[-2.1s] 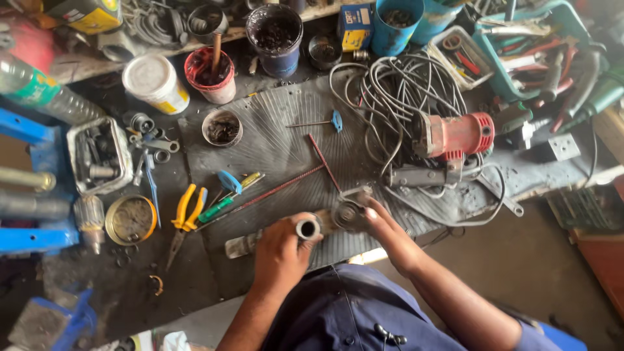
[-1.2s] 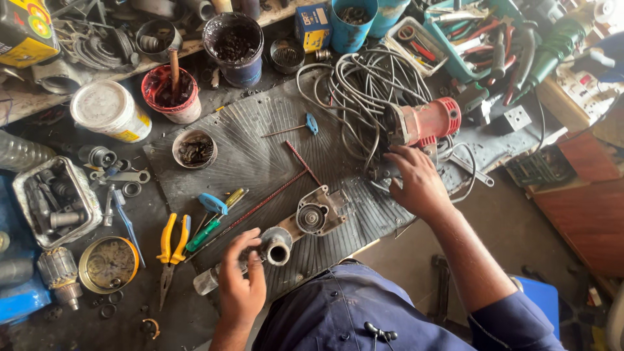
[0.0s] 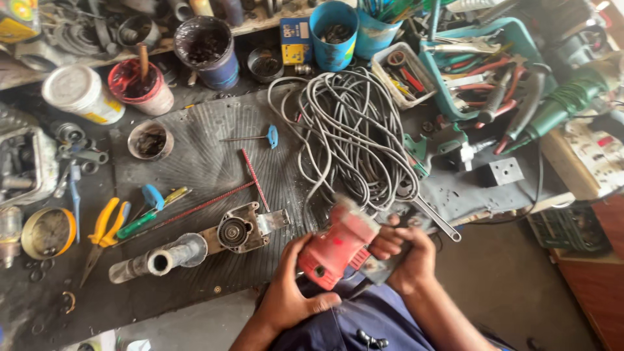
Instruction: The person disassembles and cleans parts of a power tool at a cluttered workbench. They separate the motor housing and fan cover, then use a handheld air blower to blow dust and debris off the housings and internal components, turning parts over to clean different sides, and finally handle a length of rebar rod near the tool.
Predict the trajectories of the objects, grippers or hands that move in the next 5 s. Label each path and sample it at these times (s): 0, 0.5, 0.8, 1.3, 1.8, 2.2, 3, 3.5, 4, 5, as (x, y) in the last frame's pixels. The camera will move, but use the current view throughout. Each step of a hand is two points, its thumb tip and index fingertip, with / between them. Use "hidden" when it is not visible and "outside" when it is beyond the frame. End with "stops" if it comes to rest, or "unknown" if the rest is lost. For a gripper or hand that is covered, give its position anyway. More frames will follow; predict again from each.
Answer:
red motor housing with grey handle: (336, 249) (293, 272) (251, 255) (250, 263) (325, 235) (314, 245) (312, 241) (305, 239) (298, 232) (314, 230)
armature rotor with fan cover: (354, 213) (300, 240) (238, 229) (242, 210) (325, 204) (308, 214) (301, 211) stops
green-handled screwdriver: (147, 218) (147, 218) (147, 218) (147, 218) (147, 218) (147, 218) (142, 219) (157, 222) (282, 256) (317, 248)
left hand: (335, 300)/(305, 235) (297, 308)/(270, 267) (247, 319)/(257, 270) (262, 291)/(214, 243) (339, 267)/(300, 225) (334, 278)/(290, 230) (132, 233)/(122, 220) (147, 230)/(140, 219) (279, 265)/(282, 242) (327, 256)/(315, 235)
right hand: (403, 230)/(397, 222) (360, 258)/(332, 225) (305, 292)/(293, 285) (412, 176)/(410, 149) (399, 226)/(385, 199) (332, 240)/(363, 195) (325, 235)/(336, 202) (301, 247)/(326, 202) (316, 239)/(298, 232) (368, 240)/(338, 228)

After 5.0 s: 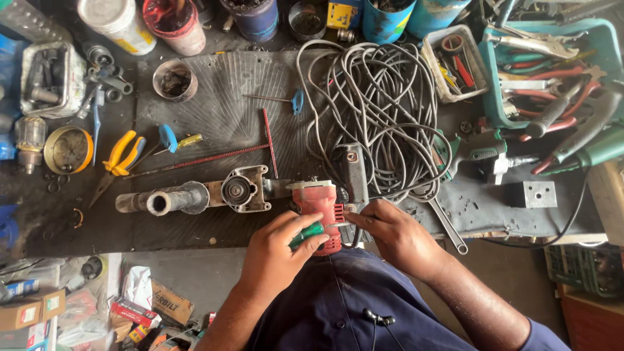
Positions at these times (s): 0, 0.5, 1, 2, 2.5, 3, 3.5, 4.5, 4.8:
red motor housing with grey handle: (319, 210) (321, 212) (322, 208) (324, 200) (329, 200) (322, 203) (318, 207) (307, 210) (317, 225)
armature rotor with fan cover: (310, 184) (310, 184) (310, 184) (316, 184) (327, 183) (305, 190) (309, 193) (312, 200) (318, 219)
green-handled screwdriver: (318, 228) (319, 239) (329, 240) (298, 190) (296, 191) (295, 192) (289, 203) (197, 129) (222, 135)
left hand: (325, 239)/(318, 215) (330, 251)/(326, 235) (335, 252)/(327, 239) (284, 198)/(286, 194) (308, 185)/(300, 179) (293, 210)/(292, 204) (274, 220)/(281, 203) (193, 136)/(199, 107) (258, 245)/(276, 184)
right hand: (372, 233)/(344, 214) (369, 239)/(357, 228) (358, 246)/(349, 230) (304, 260)/(300, 243) (305, 257)/(302, 245) (305, 259)/(299, 247) (309, 261)/(304, 253) (295, 226)/(339, 178) (302, 244)/(352, 195)

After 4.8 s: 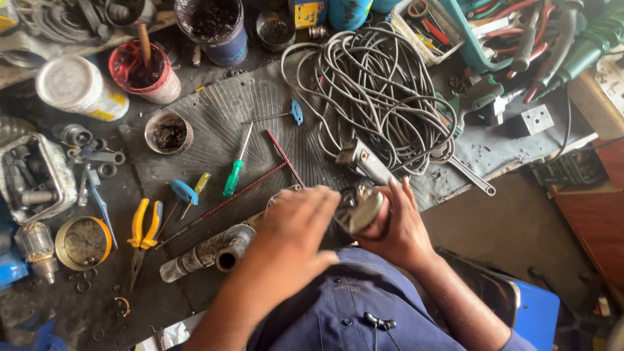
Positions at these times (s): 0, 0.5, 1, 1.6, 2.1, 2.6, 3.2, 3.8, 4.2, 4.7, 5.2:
red motor housing with grey handle: (374, 216) (386, 221) (391, 222) (385, 229) (398, 224) (376, 194) (350, 167) stops
armature rotor with fan cover: (361, 211) (372, 221) (366, 227) (342, 240) (315, 250) (328, 245) (367, 245) (395, 239) (401, 238) (387, 232) (375, 219)
left hand: (333, 256)/(331, 194) (359, 244)/(386, 190) (370, 260)/(376, 202) (352, 281)/(318, 205) (291, 303)/(257, 201) (299, 289)/(284, 204) (354, 286)/(322, 212) (396, 287)/(366, 209) (409, 288)/(373, 207) (417, 266)/(376, 191) (407, 252)/(360, 173)
right hand: (357, 239)/(391, 178) (357, 242)/(400, 188) (360, 238)/(404, 197) (357, 246)/(410, 206) (371, 250)/(428, 204) (354, 220)/(405, 181) (407, 278)/(398, 223) (417, 252)/(396, 220) (421, 251)/(399, 218) (407, 241)/(384, 217) (391, 255)/(378, 196)

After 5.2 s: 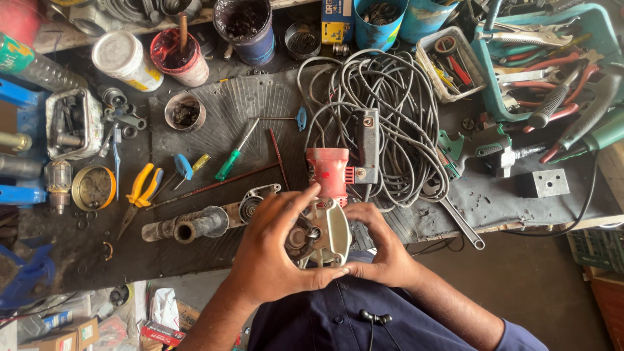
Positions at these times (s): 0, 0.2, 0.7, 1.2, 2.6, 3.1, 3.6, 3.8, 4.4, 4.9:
red motor housing with grey handle: (329, 175) (329, 175) (329, 175) (329, 175) (321, 178) (349, 207) (346, 203) (344, 203) (353, 207) (354, 207)
armature rotor with fan cover: (327, 234) (295, 220) (196, 136) (223, 144) (219, 136) stops
left hand: (341, 273)/(314, 184) (294, 250)/(274, 169) (175, 119)/(182, 133) (211, 134)/(213, 142) (381, 126)/(344, 91) (399, 233)/(411, 195) (376, 252)/(393, 227) (386, 257)/(390, 233) (396, 255)/(402, 244) (397, 262)/(403, 250)
right hand: (342, 275)/(345, 214) (353, 254)/(346, 213) (353, 238)/(355, 230) (330, 270)/(332, 256) outside unknown

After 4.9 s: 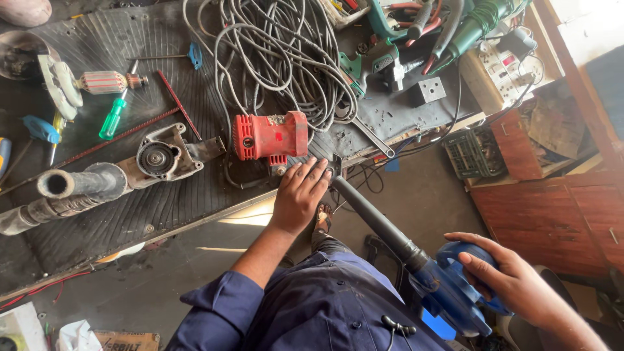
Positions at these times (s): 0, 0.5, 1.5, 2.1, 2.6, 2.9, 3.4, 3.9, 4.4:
red motor housing with grey handle: (270, 137) (271, 136) (263, 151) (268, 146) (265, 147) stops
blue handheld air blower: (447, 288) (454, 290) (470, 199) (445, 200) (441, 200) (415, 209) (415, 201) (411, 190) (414, 186)
left hand: (322, 184)/(326, 172) (323, 179)/(326, 155) (320, 222)/(314, 200) (289, 160)/(284, 140) (303, 161)/(287, 130) (296, 155)/(284, 131) (227, 136)/(227, 125) (222, 122)/(235, 115) (232, 119)/(252, 115)
right hand: (458, 255)/(448, 241) (459, 250)/(451, 238) (429, 204)/(418, 196) (408, 206)/(398, 196) (406, 202)/(396, 189) (399, 195)/(392, 180) (397, 187)/(392, 169) (389, 182)/(385, 163) (391, 182)/(386, 164)

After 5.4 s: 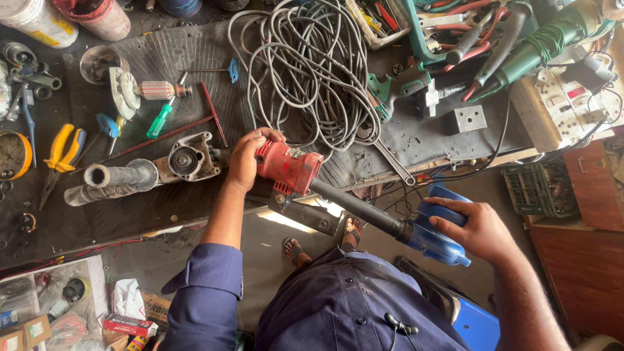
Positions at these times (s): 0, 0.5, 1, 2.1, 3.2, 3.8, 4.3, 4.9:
red motor housing with grey handle: (289, 168) (289, 167) (288, 167) (283, 168) (276, 151) (279, 144) (293, 164) (289, 163)
blue handheld air blower: (434, 233) (445, 239) (443, 244) (430, 236) (450, 227) (443, 206) (444, 214) (441, 216)
left hand: (262, 137)/(278, 139) (261, 136)/(276, 133) (261, 137)/(275, 134) (255, 135)/(263, 132) (274, 146)/(258, 125) (275, 130)/(276, 117) (298, 164)/(292, 143) (304, 180)/(279, 143)
right hand: (433, 223)/(432, 202) (445, 222)/(440, 203) (444, 222)/(439, 208) (427, 221)/(421, 203) (444, 205)/(435, 190) (444, 184)/(434, 170) (439, 193)/(431, 180) (437, 200)/(429, 185)

